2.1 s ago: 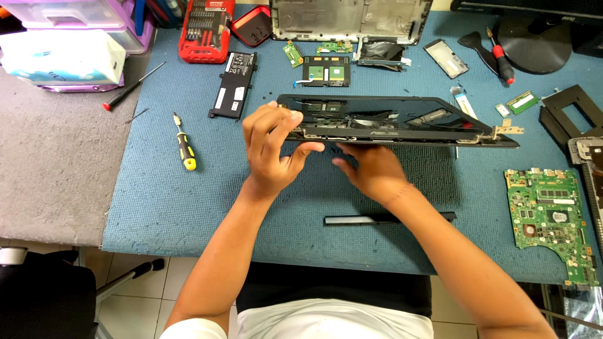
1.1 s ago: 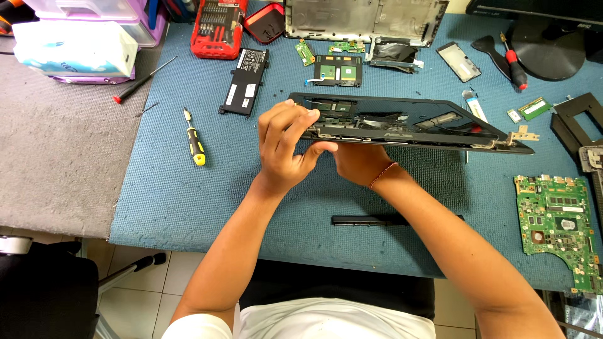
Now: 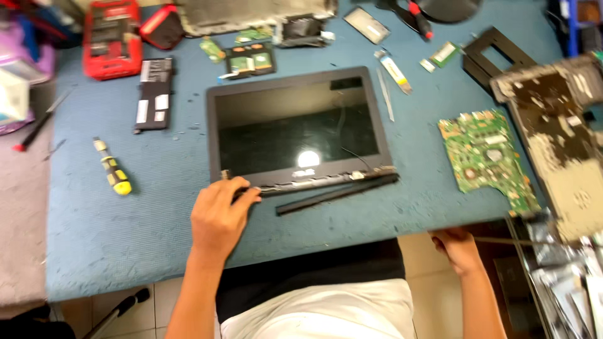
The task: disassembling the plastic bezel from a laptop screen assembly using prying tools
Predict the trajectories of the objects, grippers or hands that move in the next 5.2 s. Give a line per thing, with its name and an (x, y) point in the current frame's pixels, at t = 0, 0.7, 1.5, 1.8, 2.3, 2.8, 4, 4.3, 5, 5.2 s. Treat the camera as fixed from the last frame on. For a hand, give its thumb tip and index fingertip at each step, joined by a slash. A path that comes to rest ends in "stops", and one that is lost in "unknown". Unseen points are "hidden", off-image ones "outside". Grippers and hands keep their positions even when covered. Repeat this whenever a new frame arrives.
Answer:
long black plastic hinge cover: (337, 194) (339, 194) (283, 57) (280, 73) (270, 87) (397, 25) stops
flat metal pry tool with blue and yellow label: (394, 72) (394, 72) (394, 72) (394, 72) (394, 72) (394, 72) (386, 58) (387, 62) stops
left hand: (259, 192)/(256, 193) (290, 212)/(289, 204) (214, 79)/(204, 65) (204, 90)/(198, 78) (194, 88)/(194, 83) (216, 92)/(212, 80) (217, 102)/(206, 83) stops
right hand: (433, 230)/(434, 234) (391, 197)/(391, 180) (351, 41)/(358, 29) (344, 61)/(349, 59) (320, 81)/(322, 69) (422, 43)/(434, 33) (378, 77)/(377, 76) (382, 81)/(381, 76) (390, 74)/(389, 57) (387, 79)/(385, 64)

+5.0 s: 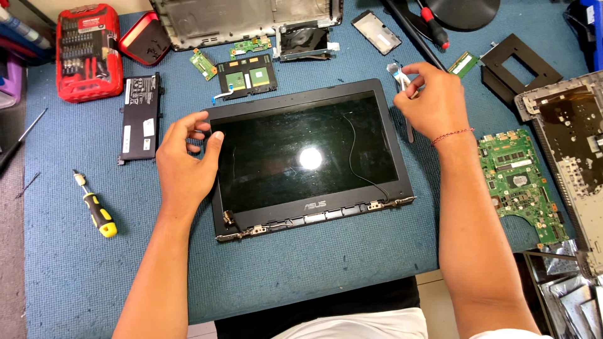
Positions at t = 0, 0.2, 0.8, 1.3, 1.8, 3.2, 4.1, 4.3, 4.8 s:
black ASUS laptop screen assembly: (305, 158) (305, 158) (305, 158) (305, 158) (305, 158) (305, 158) (299, 143) (298, 133) (297, 142)
flat metal pry tool with blue and yellow label: (403, 81) (402, 83) (399, 81) (410, 73) (408, 76) (403, 86) (409, 102) hidden hidden
left hand: (219, 134)/(207, 117) (216, 134)/(205, 116) (211, 136)/(201, 116) (208, 145)/(200, 126) (206, 144)/(198, 127) (190, 142)/(177, 115) (164, 129)/(140, 114) (159, 132)/(124, 119) (132, 153)/(152, 162)
right hand: (405, 95)/(404, 77) (401, 101)/(399, 85) (393, 104)/(394, 92) (406, 97)/(406, 83) (402, 102)/(403, 85) (399, 104)/(402, 95) (380, 85)/(401, 85) (395, 72)/(412, 74) (458, 99)/(448, 102)

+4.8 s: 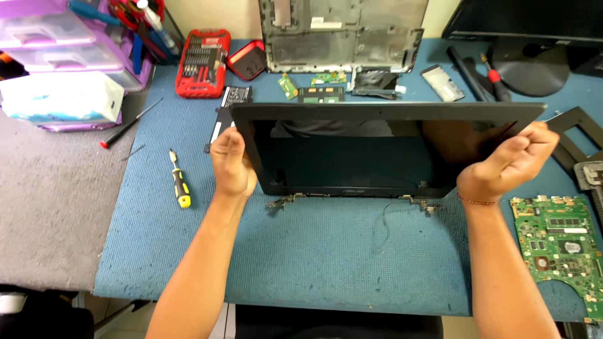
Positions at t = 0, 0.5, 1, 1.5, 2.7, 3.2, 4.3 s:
black ASUS laptop screen assembly: (372, 151) (359, 146) (351, 130) (341, 147) (354, 139) (404, 165) (375, 181)
flat metal pry tool with blue and yellow label: hidden hidden hidden (464, 122) (466, 99) (550, 132) (386, 128)
left hand: (237, 135)/(245, 147) (233, 130)/(245, 126) (261, 125)/(254, 103) (255, 128)/(250, 111) (269, 121)/(257, 99) (291, 128)/(293, 113) (268, 145)/(270, 135)
right hand: (526, 140)/(514, 144) (513, 132)/(496, 126) (455, 122)/(458, 103) (457, 136)/(438, 122) (467, 107)/(457, 112) (539, 131)/(532, 129) (397, 132)/(391, 133)

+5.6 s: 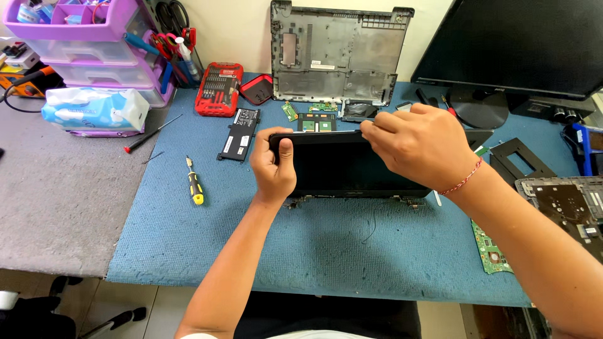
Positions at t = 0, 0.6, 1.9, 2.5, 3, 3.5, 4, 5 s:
black ASUS laptop screen assembly: (363, 165) (360, 168) (357, 170) (357, 170) (364, 166) (355, 154) (366, 152) (362, 153)
flat metal pry tool with blue and yellow label: (364, 130) (360, 132) (345, 133) (351, 133) (416, 112) (390, 107) (376, 108) (354, 110)
left hand: (283, 138)/(288, 135) (282, 140)/(288, 134) (286, 142)/(285, 133) (300, 146)/(300, 130) (316, 127)/(304, 134) (360, 152)/(359, 124) (345, 129)/(335, 131) (330, 128)/(345, 110)
right hand: (370, 135)/(375, 135) (366, 130)/(376, 139) (359, 133)/(363, 142) (350, 131)/(354, 133) (419, 111)/(409, 102) (395, 100)/(406, 92) (354, 133)/(346, 121) (373, 111)/(368, 115)

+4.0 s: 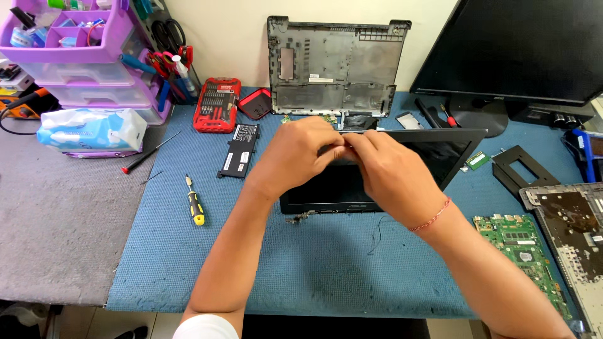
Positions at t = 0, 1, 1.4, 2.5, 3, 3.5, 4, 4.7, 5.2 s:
black ASUS laptop screen assembly: (369, 171) (365, 173) (365, 174) (366, 176) (365, 178) (366, 178) (365, 181) (370, 167) (404, 153)
flat metal pry tool with blue and yellow label: (379, 129) (356, 129) (355, 132) (376, 136) (377, 142) (375, 143) (372, 141) (491, 154) (525, 166)
left hand: (347, 149)/(337, 150) (331, 147)/(346, 130) (330, 149)/(346, 129) (334, 157)/(347, 139) (359, 162)/(356, 142) (359, 164)/(359, 144) (358, 165)/(358, 144) (328, 138)/(327, 125) (323, 133)/(324, 121)
right hand: (357, 152)/(348, 141) (375, 130)/(369, 134) (372, 135)/(366, 134) (401, 139)/(378, 138) (396, 143)/(389, 148) (392, 141)/(395, 150) (383, 141)/(392, 151) (463, 139)/(477, 118) (502, 149)/(500, 140)

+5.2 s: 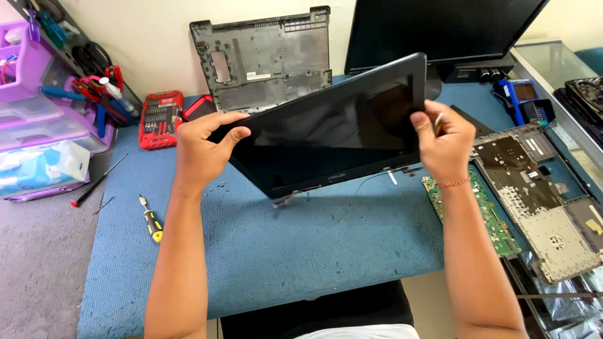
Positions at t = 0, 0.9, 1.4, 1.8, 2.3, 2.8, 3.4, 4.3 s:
black ASUS laptop screen assembly: (330, 132) (318, 177) (311, 177) (304, 172) stops
flat metal pry tool with blue and yellow label: (438, 122) (361, 191) (311, 152) (300, 155) (289, 148) (296, 143) (292, 142) hidden
left hand: (248, 128)/(246, 117) (260, 176)/(260, 164) (261, 170)/(262, 156) (243, 168)/(267, 150) (238, 156)/(272, 146) (239, 161)/(275, 147) (239, 159)/(276, 144) (259, 158)/(266, 121)
right hand: (415, 112)/(414, 104) (327, 165)/(330, 152) (319, 156)/(307, 154) (314, 155)/(303, 154) (315, 136)/(297, 147) (305, 148)/(300, 145) (296, 143)/(302, 148) (265, 145)/(264, 141)

